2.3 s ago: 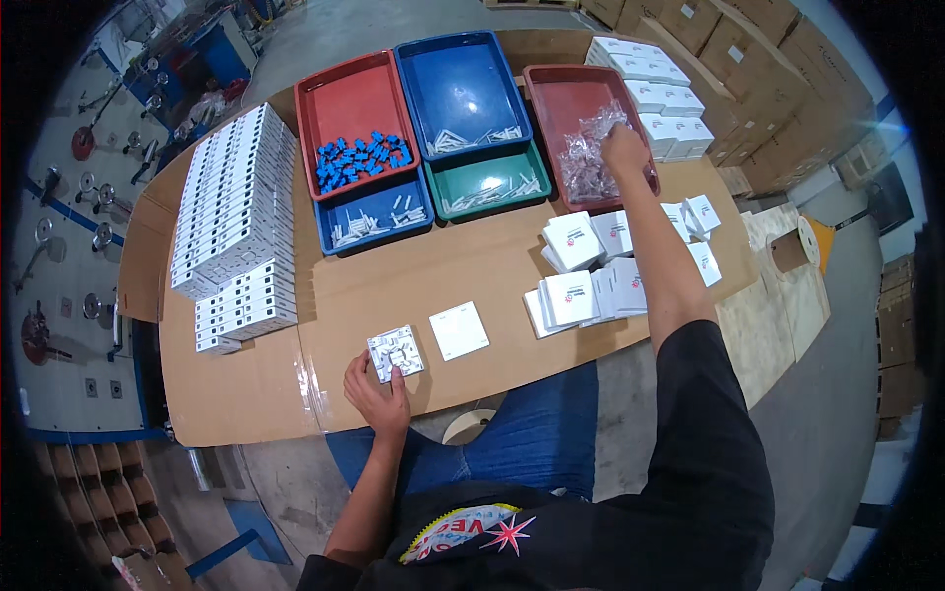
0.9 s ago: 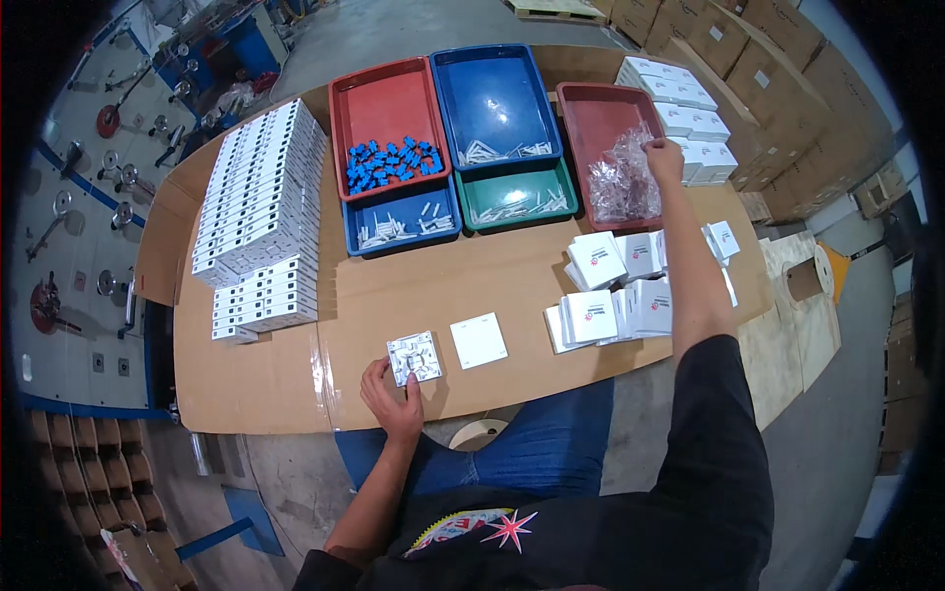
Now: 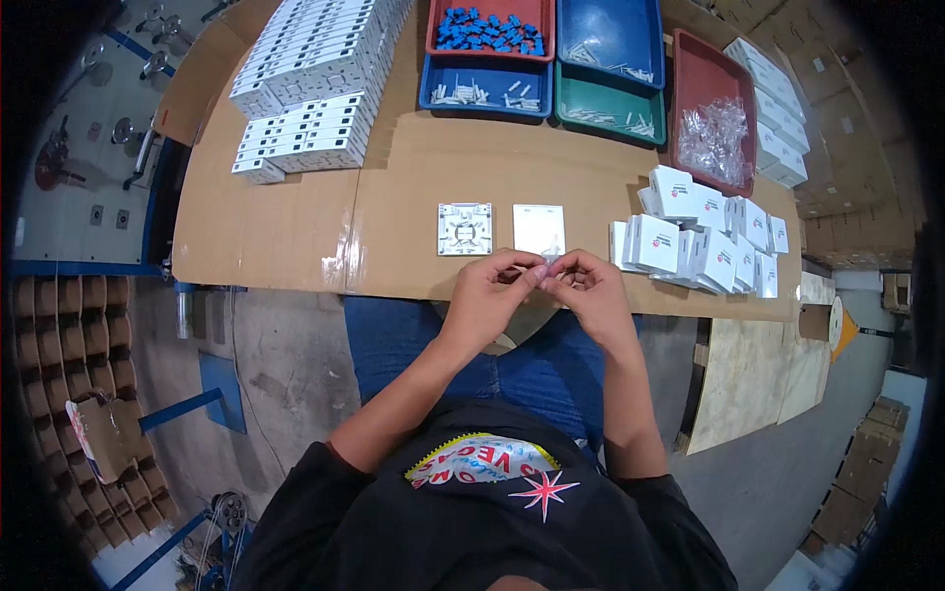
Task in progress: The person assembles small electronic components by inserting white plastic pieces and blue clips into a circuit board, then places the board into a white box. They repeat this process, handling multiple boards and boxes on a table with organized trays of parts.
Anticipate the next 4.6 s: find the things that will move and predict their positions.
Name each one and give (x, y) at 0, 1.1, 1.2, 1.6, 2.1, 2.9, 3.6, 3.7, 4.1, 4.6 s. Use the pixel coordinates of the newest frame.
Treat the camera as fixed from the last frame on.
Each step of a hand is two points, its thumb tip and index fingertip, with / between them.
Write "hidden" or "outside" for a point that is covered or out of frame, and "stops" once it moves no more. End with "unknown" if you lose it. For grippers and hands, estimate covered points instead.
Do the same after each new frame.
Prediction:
small clear plastic bag: (549, 266) (530, 271) (531, 274) (532, 276) (524, 281) (488, 255) (442, 233) (440, 235) (458, 239) (465, 241)
small white plastic piece: hidden hidden hidden hidden hidden hidden hidden (591, 111) (537, 161) (471, 234)
left hand: (539, 275)/(541, 263) (526, 283)/(532, 250) (529, 286)/(535, 260) (527, 281)/(532, 271) (527, 289)/(531, 273) (494, 267)/(491, 245) (448, 237)/(437, 225) (448, 238)/(437, 226) (468, 245)/(452, 223) (477, 251)/(462, 222)
right hand: (543, 280)/(546, 275) (544, 290)/(537, 277) (544, 288)/(539, 276) (544, 286)/(541, 276) (547, 289)/(539, 273) (579, 225)/(574, 210) (593, 117)/(591, 112) (599, 111)/(598, 107) (545, 166)/(545, 160) (476, 236)/(484, 230)

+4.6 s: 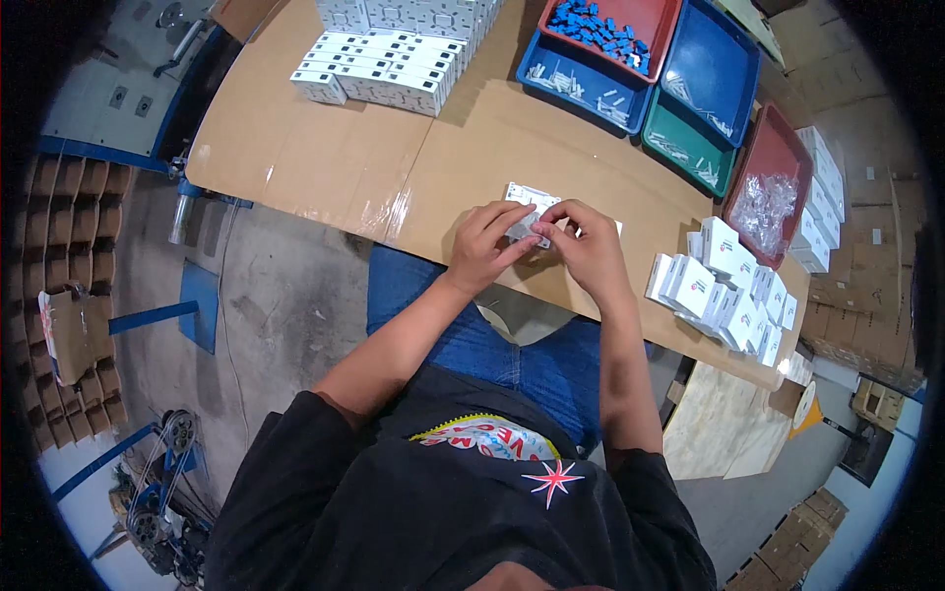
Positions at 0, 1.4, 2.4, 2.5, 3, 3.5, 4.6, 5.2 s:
small clear plastic bag: (524, 228) (508, 227) (517, 224) (514, 224) (507, 220) (499, 220) (514, 223) (523, 224)
small white plastic piece: hidden (597, 96) (528, 210) hidden hidden hidden hidden hidden
small white plastic piece: hidden hidden hidden hidden hidden (717, 124) (590, 199) (544, 217)
left hand: (532, 242)/(528, 208) (515, 231)/(509, 208) (529, 234)/(520, 205) (527, 233)/(519, 205) (517, 226)/(508, 202) (506, 226)/(498, 206) (527, 232)/(518, 206) (534, 230)/(524, 205)
right hand: (540, 227)/(547, 223) (595, 97)/(604, 96) (537, 213)/(538, 210) (531, 214)/(534, 211) (577, 208)/(578, 205) (718, 126)/(715, 123) (604, 201)/(605, 197) (549, 216)/(549, 216)

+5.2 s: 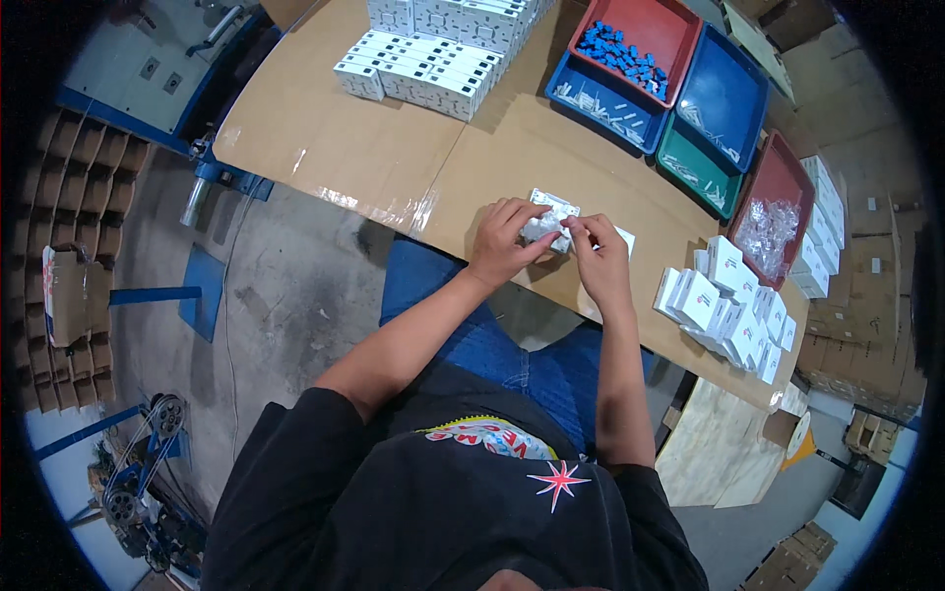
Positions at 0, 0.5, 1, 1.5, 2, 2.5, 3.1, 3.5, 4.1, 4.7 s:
small white plastic piece: hidden hidden (684, 178) (700, 171) (575, 215) (560, 214) hidden hidden hidden hidden
small white plastic piece: hidden hidden hidden hidden hidden hidden hidden (608, 79) (567, 210) hidden
left hand: (551, 236)/(544, 211) (536, 231)/(532, 209) (529, 241)/(526, 218) (533, 241)/(528, 217) (544, 240)/(538, 216) (545, 239)/(539, 214) (536, 244)/(532, 220) (536, 246)/(532, 221) (543, 238)/(535, 211) (545, 240)/(544, 213)
right hand: (568, 222)/(567, 223) (703, 187)/(703, 186) (689, 184)/(690, 183) (700, 173)/(703, 171) (583, 219)/(583, 216) (569, 213)/(566, 216) (597, 102)/(603, 106) (597, 87)/(600, 93) (571, 201)/(572, 199) (553, 234)/(556, 230)

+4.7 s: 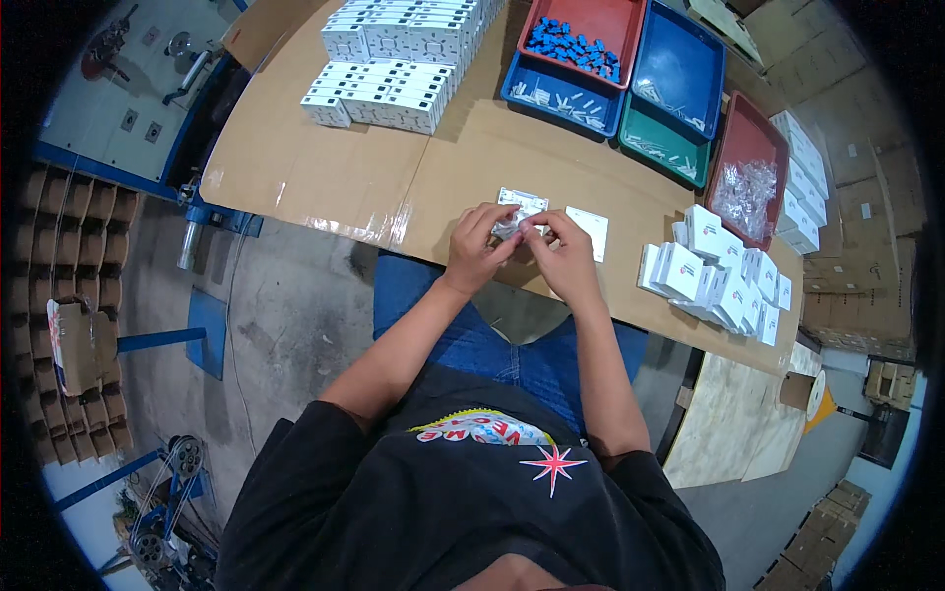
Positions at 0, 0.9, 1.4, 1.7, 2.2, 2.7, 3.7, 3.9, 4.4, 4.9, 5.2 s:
small clear plastic bag: (509, 226) (533, 228) (532, 228) (537, 229) (538, 225) (543, 230) stops
left hand: (519, 235)/(514, 210) (517, 233)/(522, 218) (511, 227)/(514, 218) (519, 233)/(522, 223) (528, 223)/(533, 212) (532, 221)/(537, 213) (534, 224)/(541, 216) (533, 223)/(539, 214) (536, 225)/(540, 216) (536, 226)/(534, 220) (540, 232)/(540, 220)
right hand: (525, 228)/(529, 224) (558, 235)/(558, 230) (557, 239)/(554, 235) (560, 235)/(559, 225) (559, 235)/(559, 217) (558, 234)/(557, 226) stops

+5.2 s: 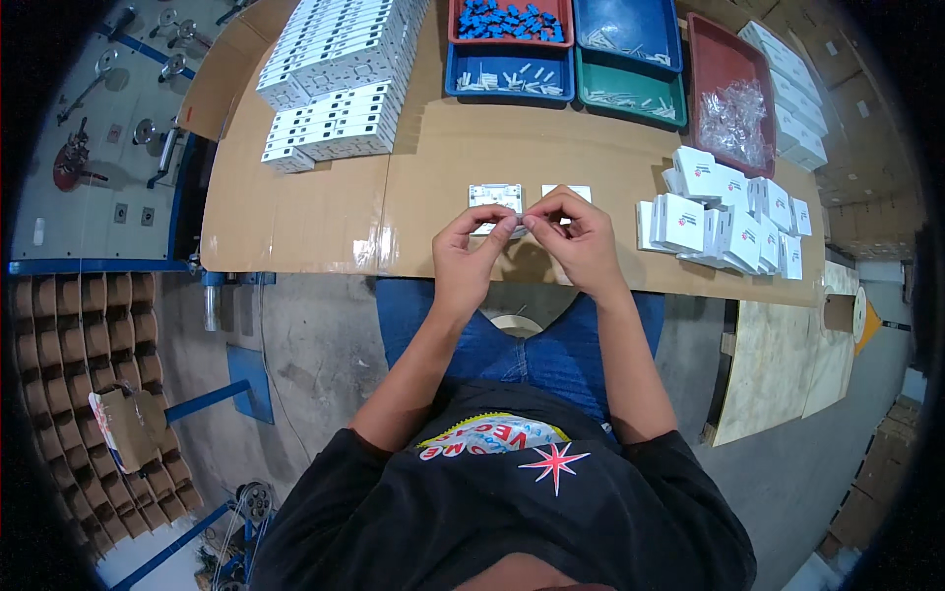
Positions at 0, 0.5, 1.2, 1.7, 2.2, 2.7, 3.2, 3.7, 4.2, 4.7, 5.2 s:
small clear plastic bag: (518, 226) (518, 238) (503, 260) (494, 213) (495, 212) (490, 214) (494, 217) (493, 217) (494, 219) (495, 219) (500, 216)
left hand: (512, 223)/(509, 210) (515, 235)/(517, 229) (502, 271)/(504, 251) (492, 223)/(490, 206) (487, 221)/(485, 213) (478, 223)/(481, 215) (475, 226)/(477, 220) (480, 226)/(474, 217) (483, 226)/(477, 220) (486, 232)/(475, 211) (497, 249)/(474, 196)
right hand: (526, 223)/(529, 218) (529, 234)/(531, 233) (526, 268)/(517, 253) (511, 216)/(509, 212) (514, 217)/(515, 213) (510, 235)/(511, 227) (512, 228)/(511, 221) (510, 229)/(510, 222) (511, 228)/(510, 223) (515, 224)/(515, 217) (518, 211)/(521, 207)

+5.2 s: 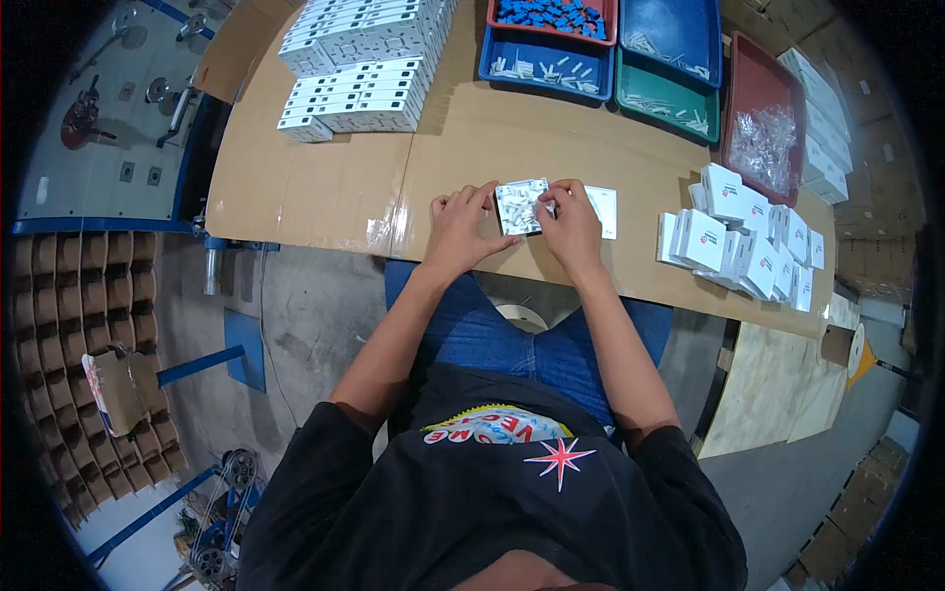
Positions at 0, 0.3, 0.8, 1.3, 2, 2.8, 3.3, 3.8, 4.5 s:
blue clip: hidden hidden hidden (593, 19) (596, 49) (602, 148) (551, 176) (534, 177) (518, 187)
right hand: (540, 206)/(543, 202) (542, 202)/(547, 200) (594, 78)/(596, 75) (597, 23)/(596, 14) (604, 56)/(598, 46) (602, 161)/(599, 137) (556, 186)/(553, 171) (536, 178)/(533, 165) (520, 200)/(517, 176)

